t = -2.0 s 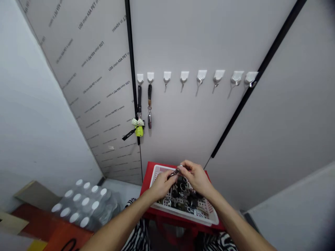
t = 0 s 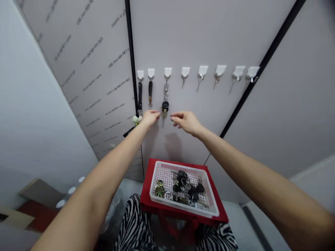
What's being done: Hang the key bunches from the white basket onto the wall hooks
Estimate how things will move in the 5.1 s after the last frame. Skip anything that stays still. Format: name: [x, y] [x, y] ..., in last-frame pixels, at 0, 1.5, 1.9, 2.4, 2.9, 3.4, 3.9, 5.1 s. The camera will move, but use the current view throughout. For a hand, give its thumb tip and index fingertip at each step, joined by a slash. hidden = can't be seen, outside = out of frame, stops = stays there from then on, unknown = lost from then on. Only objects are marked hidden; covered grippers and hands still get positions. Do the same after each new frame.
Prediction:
key bunch with silver clip and small black keys: hidden [185, 180] [187, 180] [186, 178] [186, 163] [184, 101] [181, 102] [180, 102]
left hand: [161, 115]/[161, 114] [178, 192]/[183, 188] [180, 190]/[184, 183] [180, 175]/[182, 173] [185, 151]/[186, 150] [184, 99]/[183, 99] [180, 108]/[176, 106] [177, 183]/[182, 179]
right hand: [172, 119]/[169, 119] [194, 182]/[195, 185] [192, 172]/[194, 176] [190, 172]/[192, 175] [187, 153]/[183, 154] [185, 85]/[183, 91] unknown

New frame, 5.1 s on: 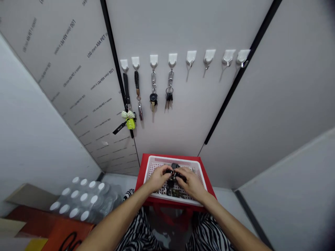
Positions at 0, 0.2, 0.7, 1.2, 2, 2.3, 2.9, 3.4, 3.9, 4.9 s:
ring of several black-headed keys: [173, 175] [173, 174] [173, 172] [182, 120] [186, 83] stops
small ring of black-headed keys: hidden hidden hidden hidden hidden hidden [175, 170] [175, 168] [180, 155] [203, 78]
left hand: [170, 176]/[174, 172] [169, 174]/[173, 170] [170, 173]/[176, 171] [176, 121]/[178, 115] [181, 92]/[184, 86] [168, 137]/[171, 132] [168, 176]/[172, 173] [172, 171]/[174, 163] [181, 161]/[182, 149] [201, 88]/[201, 79]
right hand: [178, 178]/[174, 172] [178, 176]/[177, 178] [175, 172]/[174, 173] [183, 107]/[184, 112] [191, 72]/[190, 73] [189, 121]/[187, 119] [181, 171]/[178, 170] [180, 166]/[180, 168] [184, 147]/[183, 150] [210, 67]/[206, 68]

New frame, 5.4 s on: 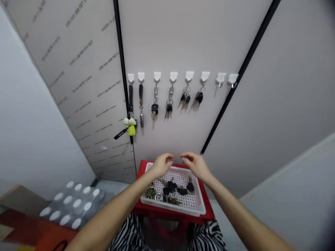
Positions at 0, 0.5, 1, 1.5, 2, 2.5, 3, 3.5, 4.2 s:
key bunch with large black oval heads: hidden [174, 189] [172, 185] [180, 172] [197, 138] [219, 92] [214, 100] stops
left hand: [171, 162]/[174, 158] [165, 189]/[168, 184] [165, 183]/[166, 184] [171, 173]/[173, 170] [192, 141]/[193, 136] [223, 105]/[222, 97] [184, 151]/[185, 146] [163, 188]/[166, 182] [170, 187]/[175, 179]
right hand: [184, 157]/[181, 156] [175, 193]/[172, 187] [176, 190]/[175, 191] [185, 169]/[185, 173] [205, 129]/[205, 132] [224, 85]/[226, 86] [208, 129]/[207, 127] [172, 188]/[167, 182] [173, 181]/[172, 183]

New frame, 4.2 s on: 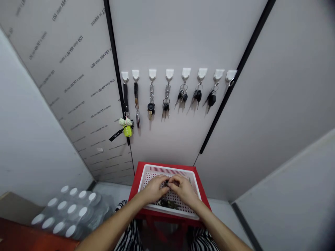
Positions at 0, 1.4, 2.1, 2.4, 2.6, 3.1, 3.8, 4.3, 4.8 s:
large bunch of dark and metal keys: [166, 185] [231, 97] [230, 91] [226, 94] stops
left hand: [168, 190]/[173, 181] [228, 109]/[228, 100] [230, 105]/[229, 97] [214, 128]/[211, 117] [188, 143]/[188, 136] [171, 150]/[170, 147] [168, 159]/[165, 142] [194, 98]/[169, 68] [153, 113]/[147, 101]
right hand: [171, 184]/[170, 186] [238, 90]/[237, 88] [234, 86]/[230, 86] [239, 96]/[234, 95] [211, 125]/[210, 129] [172, 136]/[178, 148] [175, 166]/[169, 155] [202, 94]/[223, 63] [173, 122]/[170, 121]

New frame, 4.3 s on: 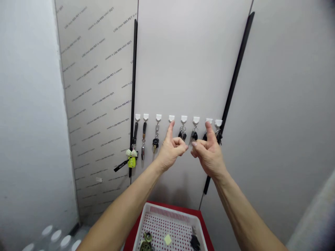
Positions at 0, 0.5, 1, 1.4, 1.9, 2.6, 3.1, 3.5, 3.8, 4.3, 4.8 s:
keychain with neon green charm, bow and black strap: [132, 155] [132, 155] [135, 156] [136, 149] [127, 133] [114, 135] [153, 214] hidden hidden hidden hidden
car key fob with black and brown strap: [143, 142] [143, 142] [143, 142] [140, 133] [133, 125] [122, 131] [163, 207] hidden hidden hidden hidden
key bunch with silver clip, round black head and brass key: [156, 141] [156, 141] [154, 139] [157, 136] [158, 121] [169, 218] hidden hidden hidden hidden hidden
key bunch with silver clip and small black keys: [169, 140] [169, 140] [169, 140] [169, 140] [169, 140] [169, 140] [169, 140] [169, 140] [169, 140] [171, 138] [177, 140]
small ring of black-headed keys: [194, 135] [194, 135] [194, 135] [194, 135] [194, 135] [194, 135] [194, 135] [194, 135] [195, 135] [198, 128] [190, 131]
left hand: [189, 147]/[172, 123] [158, 150]/[154, 138] [145, 142]/[138, 139] [139, 131]/[139, 131] [134, 116]/[133, 116] [124, 121]/[125, 117] [162, 203]/[167, 199] [178, 241]/[182, 232] [178, 195]/[177, 180] [170, 139]/[170, 139] [179, 132]/[180, 134]
right hand: [194, 144]/[207, 124] [175, 160]/[172, 157] [150, 139]/[154, 136] [157, 129]/[156, 130] [157, 113]/[157, 115] [171, 219]/[168, 218] [178, 181]/[176, 183] [193, 133]/[198, 129] [192, 135]/[195, 134] [197, 126]/[198, 124] [185, 132]/[185, 132]

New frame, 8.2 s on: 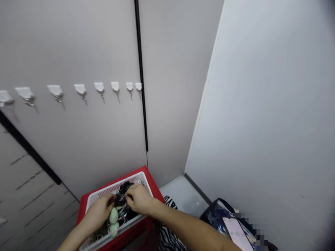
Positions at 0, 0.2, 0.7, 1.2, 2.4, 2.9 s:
keychain with neon green charm, bow and black strap: [114, 219] [114, 219] [114, 219] [114, 219] [115, 186] [106, 188]
left hand: [111, 206]/[117, 200] [110, 196]/[113, 194] [69, 120]/[82, 144] [77, 138]/[87, 159] [97, 190]/[112, 191] [90, 191]/[97, 188]
right hand: [128, 199]/[124, 199] [125, 185]/[128, 191] [118, 110]/[117, 135] [109, 128]/[111, 150] [110, 182]/[111, 176] [116, 191]/[112, 192]

